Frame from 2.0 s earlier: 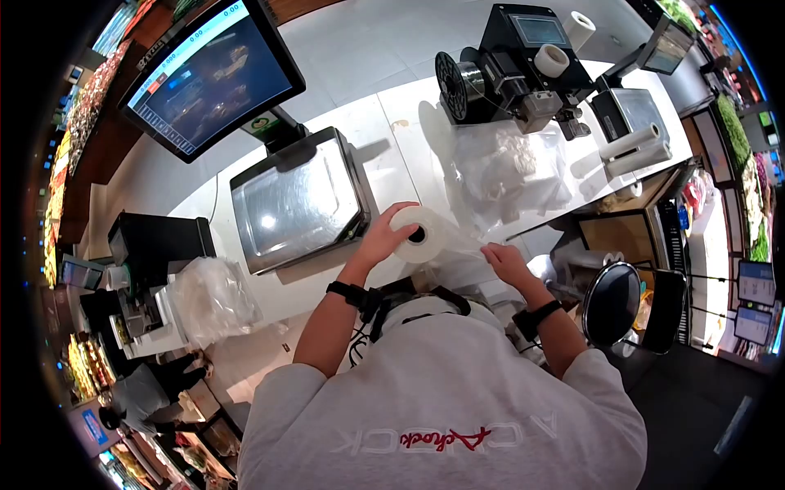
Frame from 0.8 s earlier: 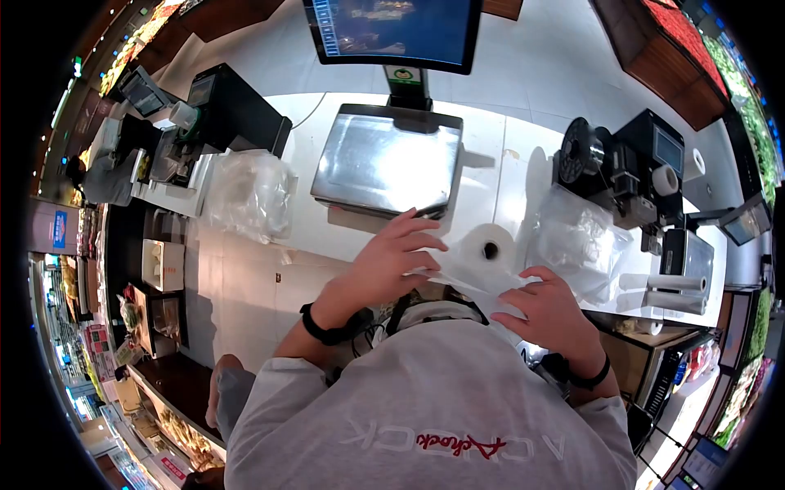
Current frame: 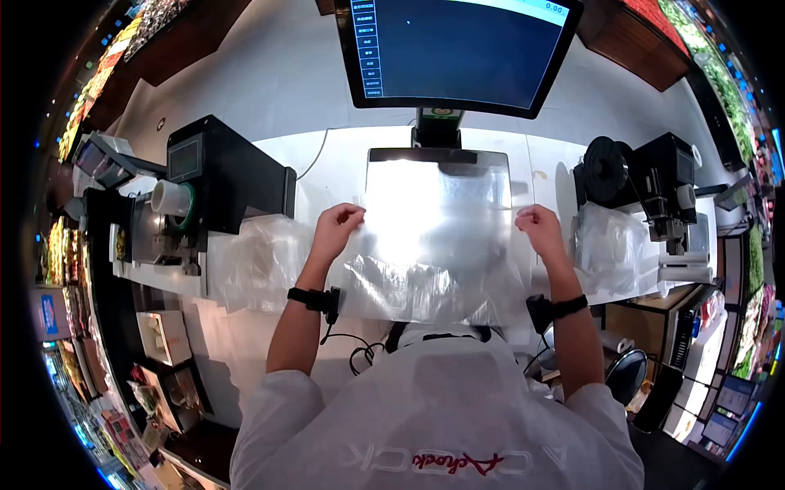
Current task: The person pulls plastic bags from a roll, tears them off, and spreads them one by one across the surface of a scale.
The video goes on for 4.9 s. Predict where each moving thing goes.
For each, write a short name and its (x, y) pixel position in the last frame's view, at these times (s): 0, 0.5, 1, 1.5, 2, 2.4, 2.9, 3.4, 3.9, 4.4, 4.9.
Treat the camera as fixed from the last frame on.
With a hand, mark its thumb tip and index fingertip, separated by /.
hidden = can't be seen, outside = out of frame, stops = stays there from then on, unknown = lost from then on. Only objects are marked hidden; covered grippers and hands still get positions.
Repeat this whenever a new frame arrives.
white roll of plastic bags: (555, 287) (555, 287) (555, 287) (539, 288) (554, 287) (561, 289) (567, 292) (564, 289) (555, 289) stops
clear plastic bag: (435, 263) (437, 215) stops
clear plastic bag: hidden hidden hidden hidden (518, 320) (534, 317) (572, 314) (545, 313) (580, 352) (549, 344) (450, 272)
left hand: (362, 215)/(363, 212) (364, 198)/(355, 180) (393, 250)/(393, 223) (404, 278)/(404, 251) (431, 278)/(435, 253) (507, 291)/(517, 266) (584, 298)/(589, 274) (589, 297)/(593, 277) (599, 352)/(625, 327) (535, 353)/(533, 349) (375, 240)/(375, 241)
right hand: (517, 221)/(518, 216) (522, 205)/(535, 189) (585, 265)/(579, 289) (553, 263)/(552, 257) (522, 353)/(518, 350) (565, 326)/(571, 318) (600, 321)/(595, 328) (568, 318)/(565, 322) (600, 353)/(600, 353) (596, 362)/(600, 358) (529, 237)/(527, 236)

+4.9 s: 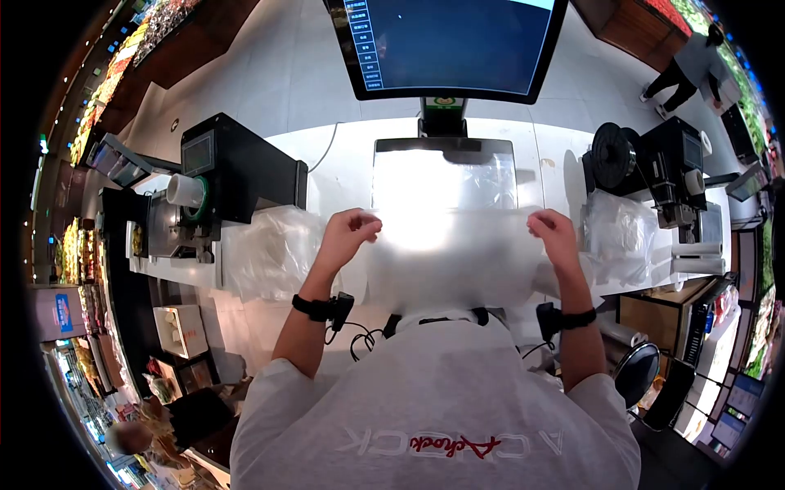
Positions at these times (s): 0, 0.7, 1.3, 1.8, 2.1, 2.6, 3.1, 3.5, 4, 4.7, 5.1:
white roll of plastic bags: (548, 277) (548, 277) (548, 277) (548, 275) (563, 276) (563, 274) (574, 277) (573, 275) (564, 275) stops
clear plastic bag: (454, 257) (439, 211) (442, 203) stops
clear plastic bag: hidden hidden hidden hidden (523, 288) (548, 316) (570, 313) (554, 314) (572, 352) (458, 313) (439, 254)
left hand: (378, 224)/(379, 226) (375, 183)/(368, 175) (365, 192)/(359, 186) (377, 229)/(376, 221) (390, 245)/(392, 236) (468, 269)/(468, 260) (588, 293)/(594, 267) (590, 290)/(593, 262) (578, 357)/(604, 338) (407, 292)/(407, 289) (370, 207)/(372, 206)
right hand: (531, 221)/(529, 221) (506, 184)/(515, 183) (590, 229)/(598, 246) (569, 252)/(577, 253) (520, 304)/(526, 305) (576, 332)/(589, 319) (593, 306)/(589, 311) (572, 317)/(571, 321) (580, 363)/(583, 361) (522, 321)/(526, 316) (517, 218)/(513, 220)

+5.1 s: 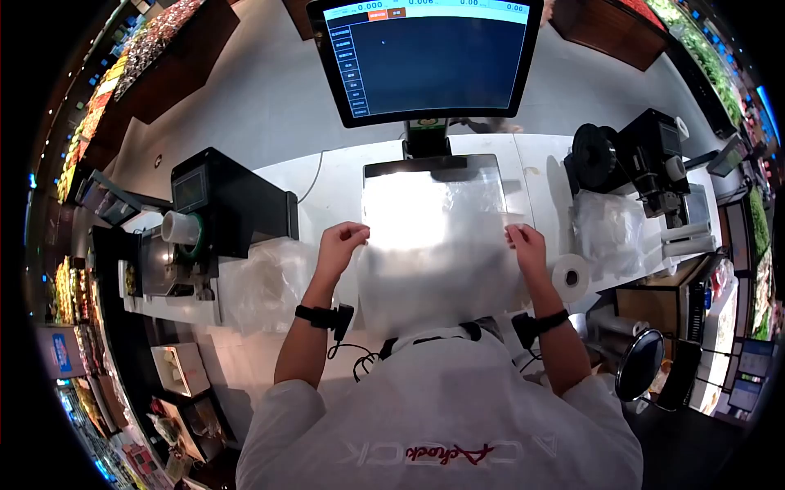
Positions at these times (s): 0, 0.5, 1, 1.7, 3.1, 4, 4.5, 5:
white roll of plastic bags: (568, 278) (568, 278) (568, 278) (545, 282) (578, 285) (567, 279) stops
clear plastic bag: (438, 272) (431, 233) (433, 224) stops
clear plastic bag: hidden hidden hidden hidden (564, 305) (580, 329) (549, 341) (438, 317)
left hand: (367, 232)/(368, 232) (365, 202)/(361, 196) (355, 211)/(351, 207) (371, 260)/(371, 254) (590, 292)/(595, 262) (600, 342)/(614, 319) (558, 356)/(551, 347) (387, 307)/(377, 300)
right hand: (509, 228)/(506, 231) (494, 199)/(498, 204) (557, 207)/(564, 207) (566, 245)/(572, 250) (593, 291)/(588, 297) (597, 341)/(596, 339) (580, 351)/(579, 345) (512, 316)/(515, 312)

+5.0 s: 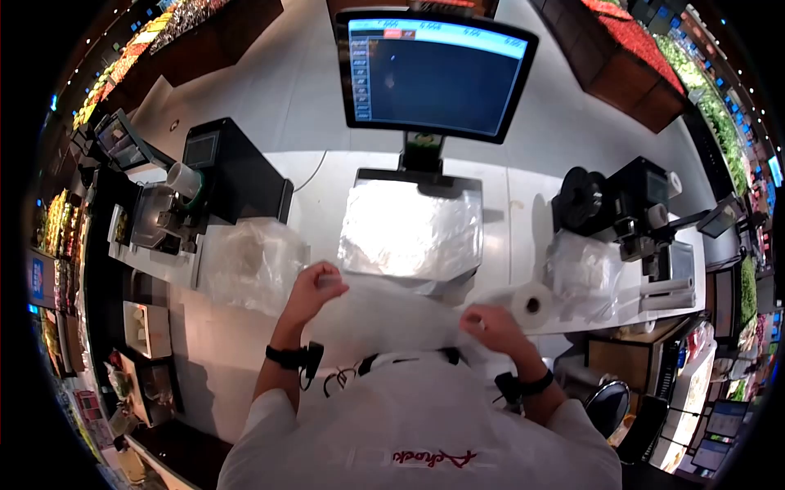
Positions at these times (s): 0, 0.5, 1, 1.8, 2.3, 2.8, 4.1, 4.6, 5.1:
white roll of plastic bags: (525, 305) (525, 305) (525, 305) (502, 304) (522, 306) stops
clear plastic bag: (395, 316) (406, 256) (408, 239) (412, 230) stops
clear plastic bag: hidden hidden hidden hidden (475, 320) (525, 349) (543, 360) (489, 342) (401, 282)
left hand: (346, 290)/(339, 281) (348, 219)/(341, 205) (354, 205)/(347, 190) (338, 253)/(339, 247) (372, 270)/(371, 264) (499, 299)/(498, 279) (558, 353)/(576, 318) (477, 346)/(473, 337) (337, 243)/(335, 243)
right hand: (463, 325)/(467, 322) (467, 231)/(473, 224) (476, 211)/(489, 204) (537, 275)/(545, 282) (480, 347)/(482, 349) (547, 330)/(569, 311) (551, 376)/(550, 374) (505, 365)/(504, 357) (474, 269)/(475, 268)

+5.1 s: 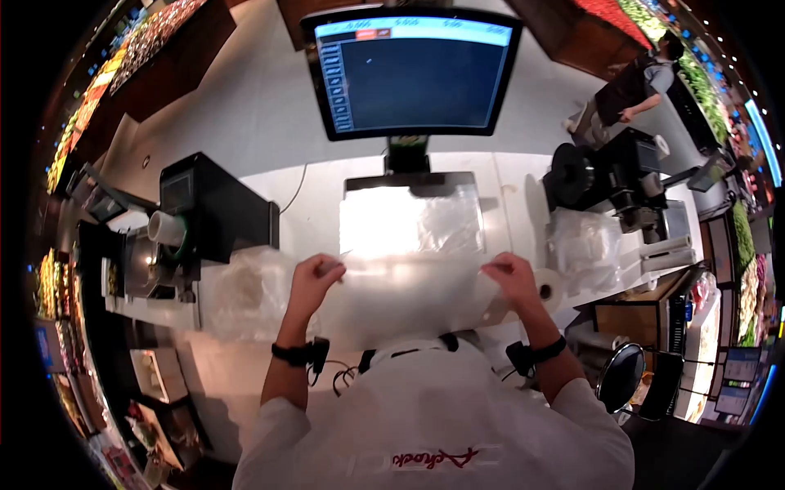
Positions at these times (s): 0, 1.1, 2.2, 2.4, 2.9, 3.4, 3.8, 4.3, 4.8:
white roll of plastic bags: (543, 290) (543, 290) (531, 291) (546, 293) (537, 286) (528, 286) stops
clear plastic bag: (413, 294) (412, 238) (412, 238) (412, 238) (412, 238) (412, 238) (412, 238) (412, 238) hidden
clear plastic bag: hidden hidden (545, 325) (559, 321) (553, 305) (550, 326) (569, 350) (457, 311) (411, 268)
left hand: (342, 268)/(340, 268) (336, 243)/(330, 230) (443, 285)/(443, 273) (506, 292)/(509, 276) (560, 289)/(554, 267) (560, 289)/(557, 268) (569, 354)/(577, 340) (415, 312)/(412, 317) (346, 235)/(347, 234)
right hand: (485, 269)/(486, 268) (567, 272)/(576, 286) (551, 347)/(554, 347) (575, 299)/(580, 292) (566, 289)/(564, 296) (577, 325)/(579, 329) (582, 348)/(581, 346) (520, 336)/(521, 333) (476, 229)/(476, 224)

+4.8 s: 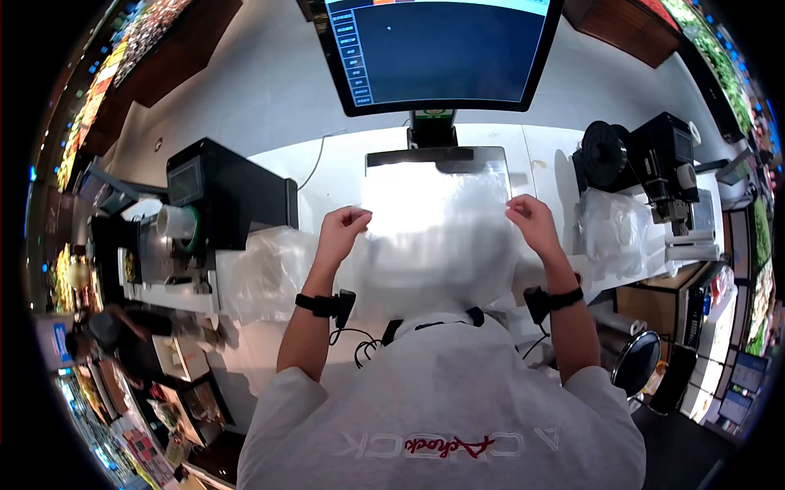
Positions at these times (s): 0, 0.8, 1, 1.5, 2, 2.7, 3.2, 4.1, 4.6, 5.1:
white roll of plastic bags: (551, 273) (551, 273) (551, 273) (546, 276) (563, 276) (566, 278) (574, 276) (588, 290) hidden hidden
clear plastic bag: (438, 251) (438, 221) (438, 221) (438, 221) (438, 221) (438, 221) (438, 221) (438, 221) (438, 221) hidden
clear plastic bag: hidden hidden hidden hidden (514, 294) (543, 308) (572, 302) (591, 341) (492, 317) (437, 237)
left hand: (369, 217)/(369, 216) (361, 194)/(349, 176) (368, 220)/(360, 195) (425, 260)/(423, 230) (430, 259)/(428, 230) (512, 267)/(511, 234) (591, 278)/(592, 258) (574, 344)/(575, 343) (433, 302)/(429, 298) (371, 210)/(370, 203)
right hand: (508, 212)/(508, 206) (538, 186)/(547, 174) (598, 247)/(604, 257) (568, 249)/(573, 255) (510, 330)/(513, 329) (568, 311)/(569, 312) (593, 306)/(591, 313) (602, 364)/(600, 359) (544, 304)/(549, 297) (509, 193)/(509, 186)

